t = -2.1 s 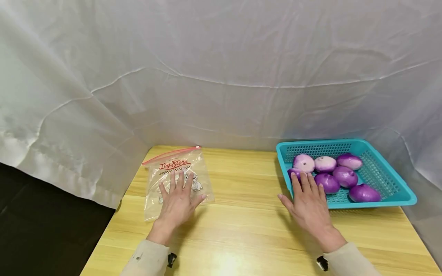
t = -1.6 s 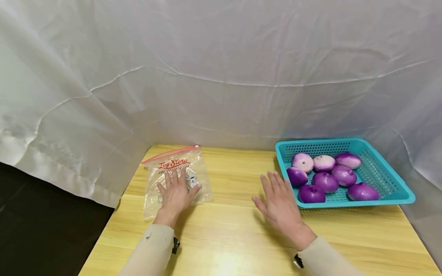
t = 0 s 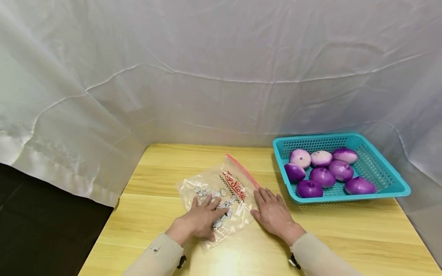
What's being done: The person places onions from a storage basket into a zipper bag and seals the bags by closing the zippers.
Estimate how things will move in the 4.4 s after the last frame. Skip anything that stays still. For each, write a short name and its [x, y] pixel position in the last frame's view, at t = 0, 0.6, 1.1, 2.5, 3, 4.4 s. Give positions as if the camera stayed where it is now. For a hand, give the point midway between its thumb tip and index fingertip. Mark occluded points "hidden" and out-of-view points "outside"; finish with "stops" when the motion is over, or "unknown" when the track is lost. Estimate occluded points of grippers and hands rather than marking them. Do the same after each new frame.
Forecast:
clear zipper bag with red seal: [218, 199] [223, 204] [221, 210] [211, 207] [203, 204] [227, 209]
left hand: [223, 223] [219, 210] [216, 215] [249, 203] [237, 197] [223, 184]
right hand: [255, 200] [253, 228] [250, 249] [267, 216] [267, 217] [258, 185]

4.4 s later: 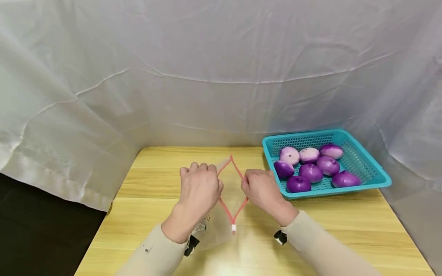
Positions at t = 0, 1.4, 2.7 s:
left hand: [213, 182] [223, 185] [222, 184]
right hand: [248, 182] [259, 189] [259, 179]

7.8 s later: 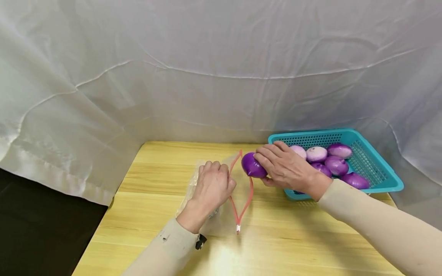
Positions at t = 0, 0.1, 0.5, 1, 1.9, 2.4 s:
clear zipper bag with red seal: [221, 203] [222, 203] [225, 204] [229, 204] [229, 202] [233, 202]
purple onion: [254, 165] [251, 167] [248, 174] [240, 187] hidden hidden
right hand: [260, 166] [257, 169] [254, 176] [252, 179] [262, 177] [259, 177]

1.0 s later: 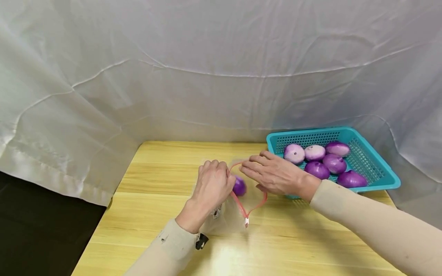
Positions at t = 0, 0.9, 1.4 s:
right hand: [251, 177] [260, 176] [258, 175]

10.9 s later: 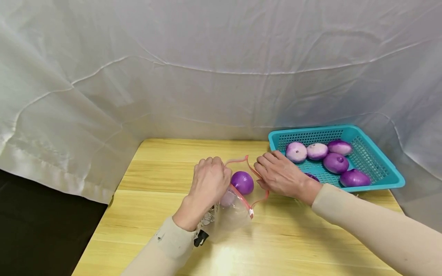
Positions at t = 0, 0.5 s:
right hand: [260, 173] [271, 169]

